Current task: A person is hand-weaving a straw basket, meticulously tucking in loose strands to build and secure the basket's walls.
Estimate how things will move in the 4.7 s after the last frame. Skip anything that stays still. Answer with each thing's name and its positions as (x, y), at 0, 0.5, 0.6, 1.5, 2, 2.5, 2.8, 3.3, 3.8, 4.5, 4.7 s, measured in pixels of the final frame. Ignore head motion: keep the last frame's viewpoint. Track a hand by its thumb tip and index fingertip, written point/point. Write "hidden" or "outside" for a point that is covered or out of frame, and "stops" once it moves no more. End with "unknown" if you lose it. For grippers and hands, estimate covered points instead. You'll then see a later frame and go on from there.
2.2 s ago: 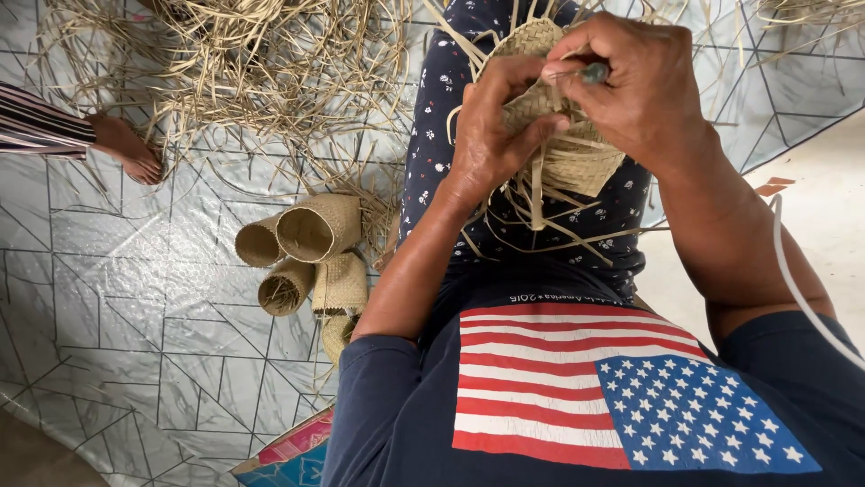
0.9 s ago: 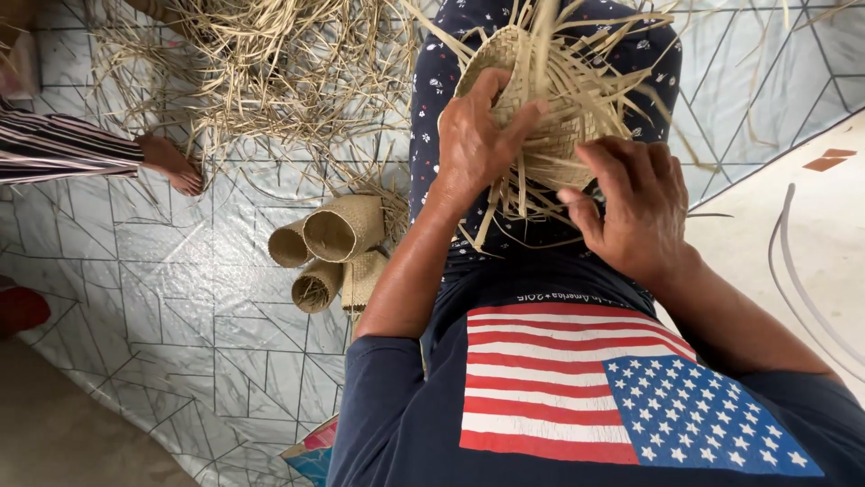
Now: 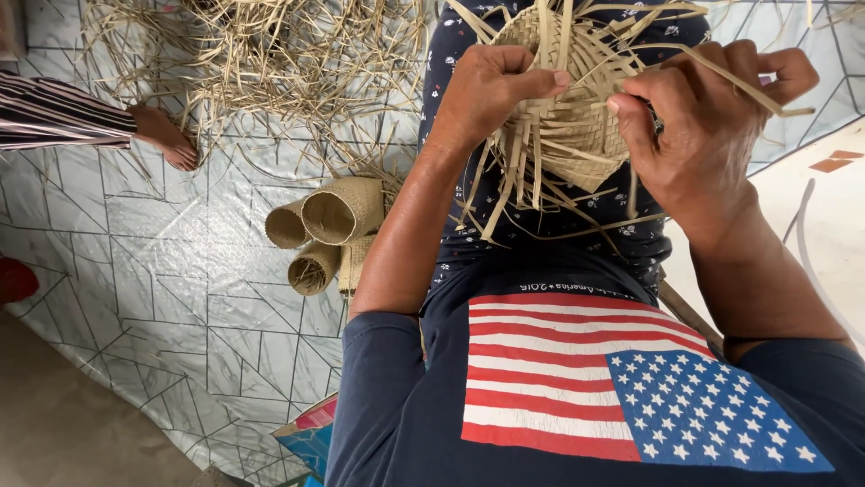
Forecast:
partly woven straw basket: (561, 97) (562, 94) (563, 94) (563, 98) (550, 81) (551, 81) (554, 78) (553, 84) (550, 87) stops
small green and purple weaving tool: (766, 78) (765, 98) (767, 100) (625, 86) (623, 90) (614, 96) (615, 95) hidden hidden hidden hidden
left hand: (561, 75)/(526, 103) (566, 71)/(530, 101) (568, 72)/(530, 102) (570, 56)/(544, 82) (559, 138)/(572, 138) (525, 114)/(502, 105) (519, 123)/(508, 101) (524, 122)/(519, 117) (519, 131)/(514, 125) (528, 110)/(523, 106) (531, 101)/(524, 76)
right hand: (610, 73)/(633, 97) (615, 76)/(634, 99) (614, 74)/(637, 103) (578, 88)/(606, 88) (580, 86)/(606, 89) (574, 81)/(598, 87) (571, 85)/(599, 86) (576, 87)/(600, 88) (570, 95)/(598, 93) (577, 95)/(600, 96) (579, 95)/(601, 97)

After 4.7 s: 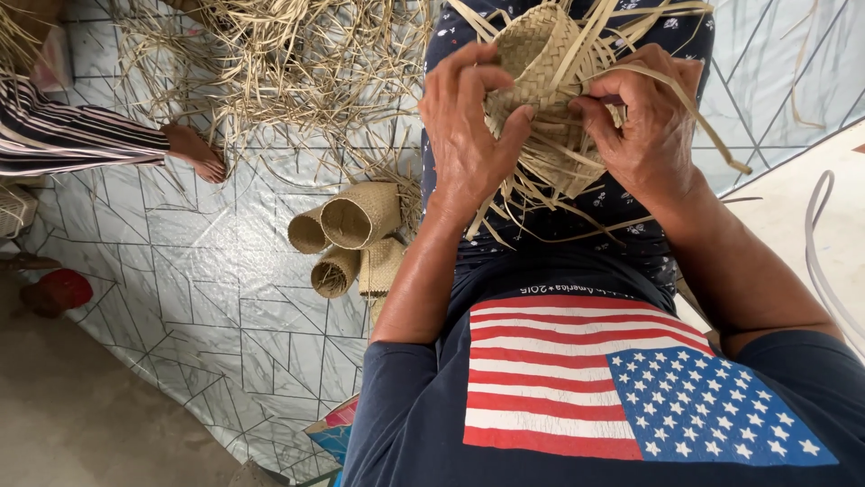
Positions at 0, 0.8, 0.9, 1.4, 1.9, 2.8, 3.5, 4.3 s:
small green and purple weaving tool: hidden (639, 90) (666, 80) (688, 86) (648, 114) (623, 102) (643, 82) (641, 89)
left hand: (521, 107)/(511, 83) (540, 125)/(523, 57) (537, 122)/(517, 61) (527, 122)/(517, 70) (514, 113)/(515, 73) (514, 103)/(513, 84) (516, 102)/(512, 84) (526, 120)/(515, 112)
right hand: (573, 96)/(593, 97) (585, 82)/(616, 93) (608, 70)/(642, 86) (643, 73)/(670, 85) (603, 106)/(609, 94) (573, 100)/(606, 101) (587, 90)/(613, 95) (579, 99)/(610, 99)

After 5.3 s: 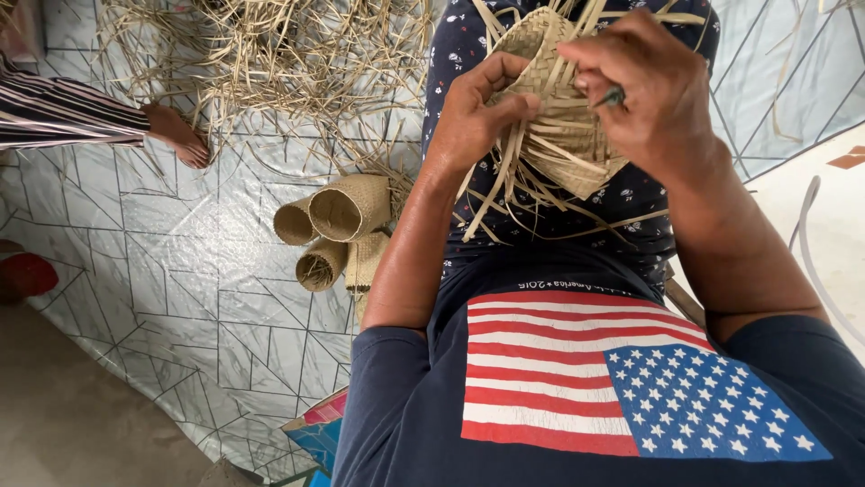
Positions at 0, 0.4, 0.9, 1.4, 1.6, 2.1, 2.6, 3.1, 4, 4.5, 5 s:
small green and purple weaving tool: (610, 97) (610, 87) (613, 38) (626, 57) (635, 64) (652, 18) hidden hidden (630, 86) stops
left hand: (532, 100)/(534, 81) (529, 84)/(532, 74) (534, 110)/(531, 77) (537, 83)/(533, 89) (538, 85)/(538, 85) (547, 84)/(539, 87) (537, 68)/(538, 91) (548, 76)/(536, 110) (547, 77)/(526, 112) (535, 66)/(536, 83) (594, 197)/(597, 193)
right hand: (579, 55)/(568, 48) (548, 97)/(575, 8) (546, 66)/(564, 37) (562, 74)/(580, 66) (569, 69)/(591, 63) (626, 19)/(609, 9) (773, 203)/(778, 200) (608, 72)/(648, 95) (573, 96)/(614, 94) (563, 95)/(608, 85) (574, 90)/(612, 90)

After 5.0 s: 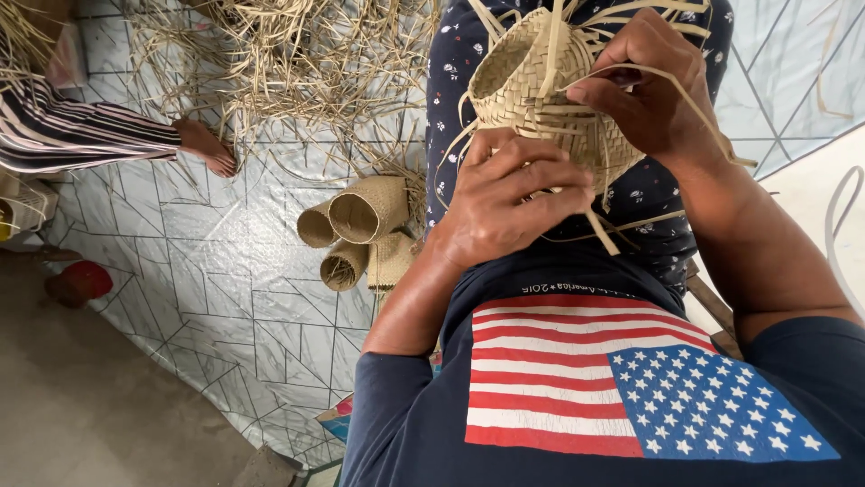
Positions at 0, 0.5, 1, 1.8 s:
left hand: (589, 198)/(590, 194) (527, 143)/(511, 128) (504, 132)/(496, 147) (510, 121)/(496, 143)

